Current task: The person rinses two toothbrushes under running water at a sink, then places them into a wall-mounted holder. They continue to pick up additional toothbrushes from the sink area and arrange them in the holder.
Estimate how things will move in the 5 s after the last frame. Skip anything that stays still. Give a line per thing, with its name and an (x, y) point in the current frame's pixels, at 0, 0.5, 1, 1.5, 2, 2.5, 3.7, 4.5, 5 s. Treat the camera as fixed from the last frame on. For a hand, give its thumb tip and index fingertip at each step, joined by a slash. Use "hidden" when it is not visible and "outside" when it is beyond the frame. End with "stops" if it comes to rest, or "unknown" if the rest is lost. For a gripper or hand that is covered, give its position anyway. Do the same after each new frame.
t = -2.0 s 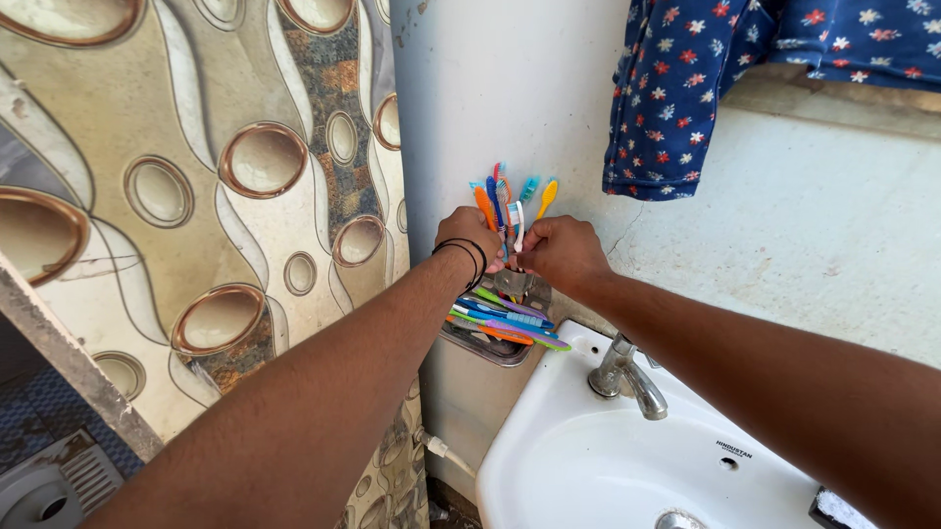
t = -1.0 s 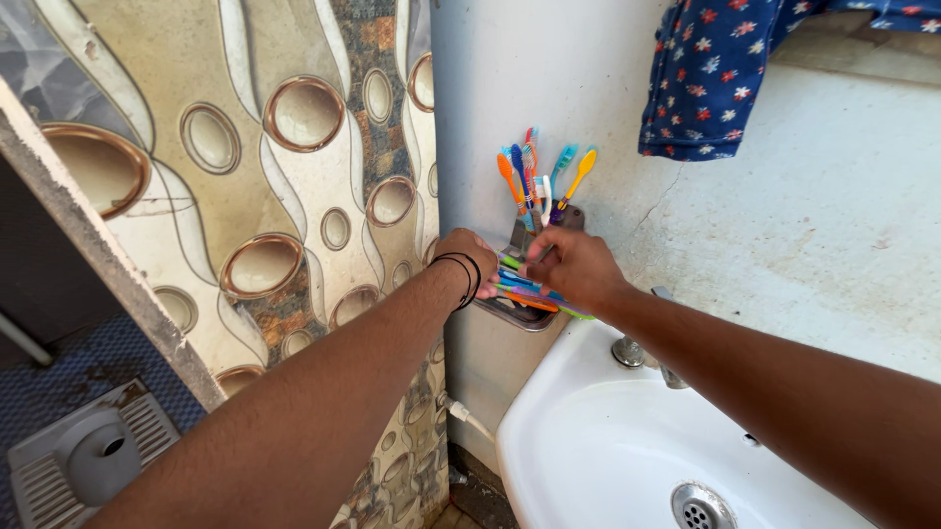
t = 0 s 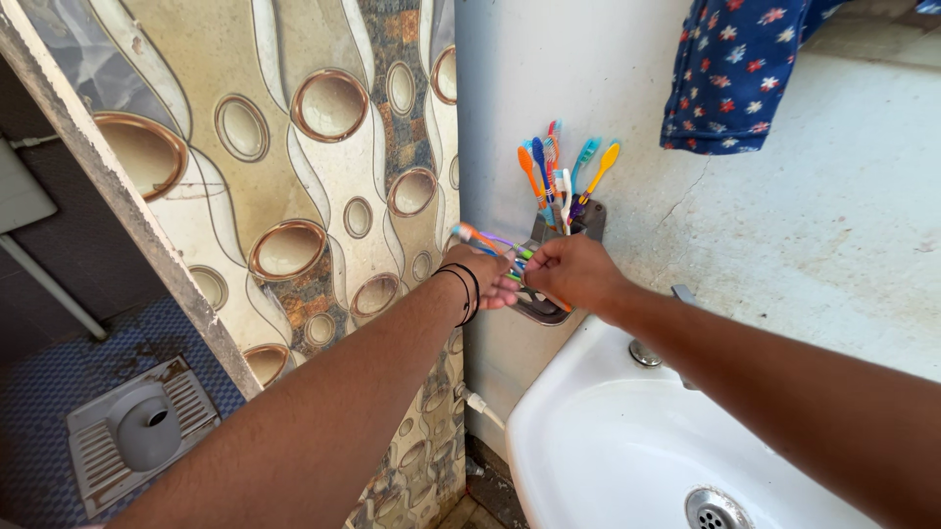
orange and grey toothbrush: (510, 267) (512, 264) (515, 284) (539, 222) (608, 186) (608, 170) (628, 197) (621, 212) (621, 212)
green and purple toothbrush: (565, 299) (565, 299) (565, 299) (565, 299) (565, 299) (565, 299) (565, 299) (565, 299) (544, 289)
left hand: (512, 256)/(507, 270) (512, 245)/(512, 262) (460, 267)/(461, 274) (495, 252)/(496, 258) (531, 233)/(530, 236) (562, 226)/(545, 226) (579, 216)/(562, 217) (523, 276)/(528, 275) (516, 294)/(515, 285)
right hand: (529, 280)/(532, 280) (512, 271)/(497, 263) (555, 299)/(537, 283) (549, 230)/(538, 227) (593, 190)/(591, 183) (591, 185)/(593, 192) (595, 221)/(603, 231) (572, 274)/(572, 266) (562, 300)/(553, 284)

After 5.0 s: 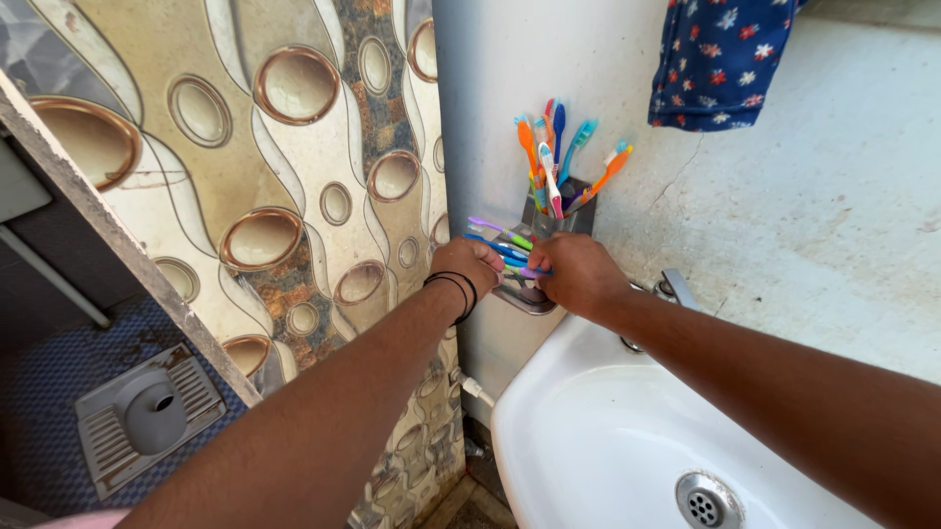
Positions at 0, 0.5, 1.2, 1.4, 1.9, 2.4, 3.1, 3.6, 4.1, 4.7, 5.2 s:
green and purple toothbrush: (526, 273) (530, 274) (513, 240) (505, 243) (468, 222) (537, 270) (535, 240) (599, 191) (575, 168) (573, 171) (568, 186)
left hand: (498, 278)/(498, 270) (496, 280)/(501, 273) (507, 228)/(509, 242) (490, 226)/(497, 230) (438, 230)/(444, 235) (444, 244)/(455, 252) (488, 229)/(496, 235) (524, 207)/(531, 214) (534, 198)/(523, 188) (563, 182)/(525, 147) (568, 180)/(525, 140)
right hand: (544, 285)/(535, 268) (541, 285)/(538, 270) (514, 239)/(511, 239) (501, 242)/(494, 236) (455, 198)/(442, 209) (495, 279)/(494, 282) (524, 241)/(523, 232) (597, 193)/(608, 187) (580, 174)/(581, 163) (574, 168)/(583, 163) (586, 196)/(606, 209)

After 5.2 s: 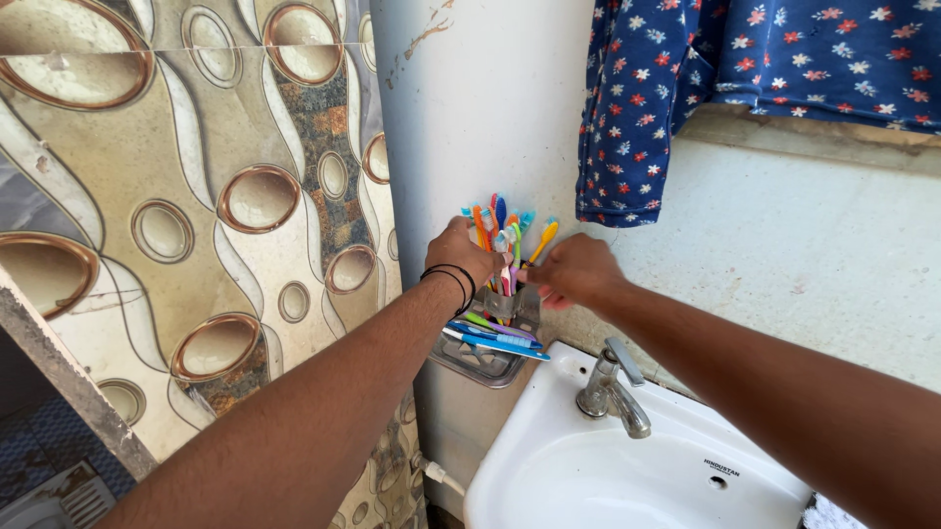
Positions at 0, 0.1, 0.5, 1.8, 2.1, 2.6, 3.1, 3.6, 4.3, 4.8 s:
white and light blue toothbrush: (497, 345) (497, 345) (497, 345) (497, 345) (497, 345) (497, 345) (463, 338) (469, 335) (425, 304) (408, 322)
left hand: (508, 263)/(468, 229) (507, 258)/(456, 215) (503, 253)/(478, 193) (450, 291)/(433, 242) (436, 325)/(441, 327) (436, 343)/(446, 344) (436, 348)/(449, 344) (441, 346)/(448, 346) (434, 288)/(431, 293) (410, 327)/(401, 316)
right hand: (525, 275)/(542, 285) (532, 267)/(548, 280) (522, 241)/(520, 246) (515, 305)/(508, 309) (492, 349)/(480, 334) (494, 352)/(479, 336) (479, 353)/(480, 339) (472, 339)/(478, 339) (445, 302)/(442, 312) (478, 323)/(475, 331)

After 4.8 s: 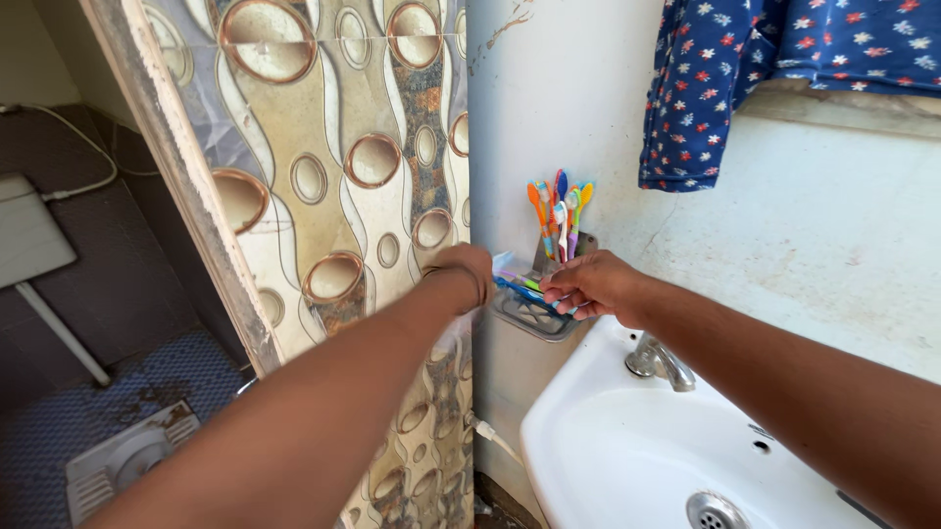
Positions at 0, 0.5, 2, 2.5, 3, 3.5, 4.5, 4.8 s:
white and light blue toothbrush: (493, 272) (510, 288) (518, 267) (589, 243) (615, 206) (608, 211) stops
left hand: (490, 281)/(482, 272) (517, 288)/(509, 295) (524, 271)/(521, 279) (551, 265)/(542, 265) (558, 245)/(557, 181) (565, 246)/(575, 180) (573, 204)/(577, 176) (575, 205)/(573, 176)
right hand: (550, 278)/(546, 286) (544, 278)/(545, 284) (538, 229)/(535, 232) (592, 208)/(584, 210) (619, 183)/(619, 179) (607, 196)/(608, 196) (597, 204)/(603, 208) (594, 205)/(599, 208)

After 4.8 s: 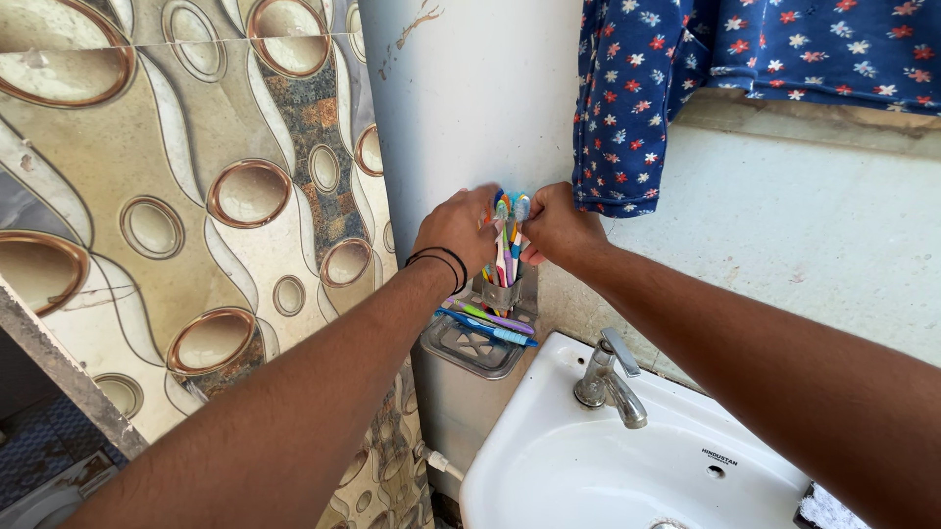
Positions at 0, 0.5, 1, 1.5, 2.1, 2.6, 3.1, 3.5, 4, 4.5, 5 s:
white and light blue toothbrush: (516, 250) (520, 241) (514, 244) (476, 267) (476, 267) (476, 267) (476, 267) (476, 267) (476, 267) hidden hidden
blue toothbrush with green bristles: (490, 329) (490, 329) (490, 329) (490, 329) (490, 329) (482, 339) (444, 315) (447, 316) (460, 314) (484, 274) (539, 233)
left hand: (495, 226)/(492, 191) (497, 223)/(500, 179) (492, 226)/(503, 186) (456, 265)/(453, 213) (441, 299)/(444, 309) (447, 315)/(455, 323) (437, 294)/(433, 304) (420, 289)/(423, 303) (406, 296)/(411, 313) (418, 280)/(417, 286) (483, 280)/(492, 205)
right hand: (518, 223)/(525, 227) (522, 223)/(526, 227) (517, 222)/(522, 225) (526, 276)/(521, 280) (494, 337)/(481, 327) (481, 344)/(480, 330) (447, 328)/(442, 318) (431, 314)/(425, 308) (438, 318)/(431, 315) (478, 277)/(477, 272) (534, 251)/(541, 236)

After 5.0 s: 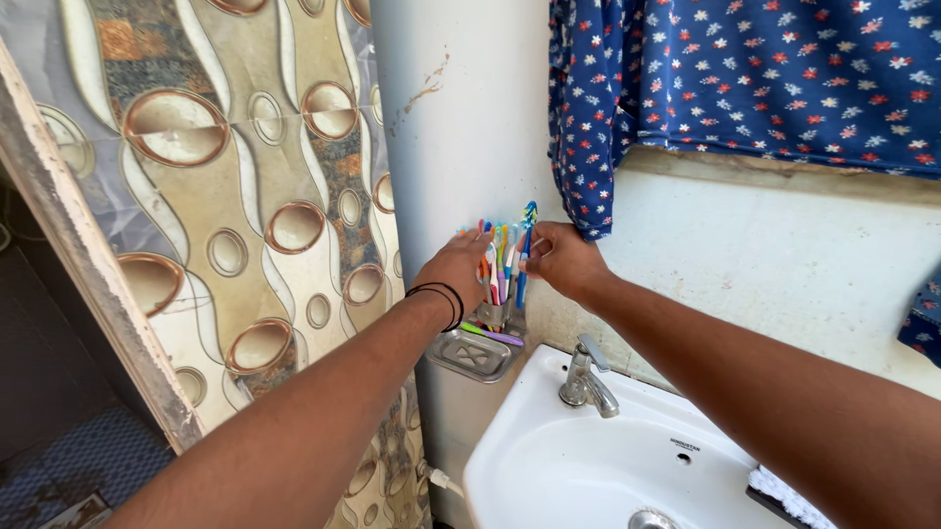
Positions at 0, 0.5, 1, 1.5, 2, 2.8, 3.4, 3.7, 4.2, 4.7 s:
blue toothbrush with green bristles: (525, 257) (520, 262) (509, 257) (502, 269) (502, 264) (502, 264) (503, 273) stops
left hand: (482, 291)/(488, 234) (483, 291)/(502, 241) (468, 292)/(490, 215) (477, 288)/(505, 212) (486, 292)/(505, 216) (507, 220)/(499, 232) (506, 229)/(494, 236) (503, 235)/(493, 240) stops
right hand: (521, 269)/(526, 257) (519, 270)/(522, 257) (506, 266)/(514, 261) (498, 274)/(507, 268) (500, 272)/(508, 268) (501, 255)/(508, 259) (500, 263)/(506, 264) (499, 267)/(508, 267) (500, 263)/(511, 270) (505, 262)/(512, 272)

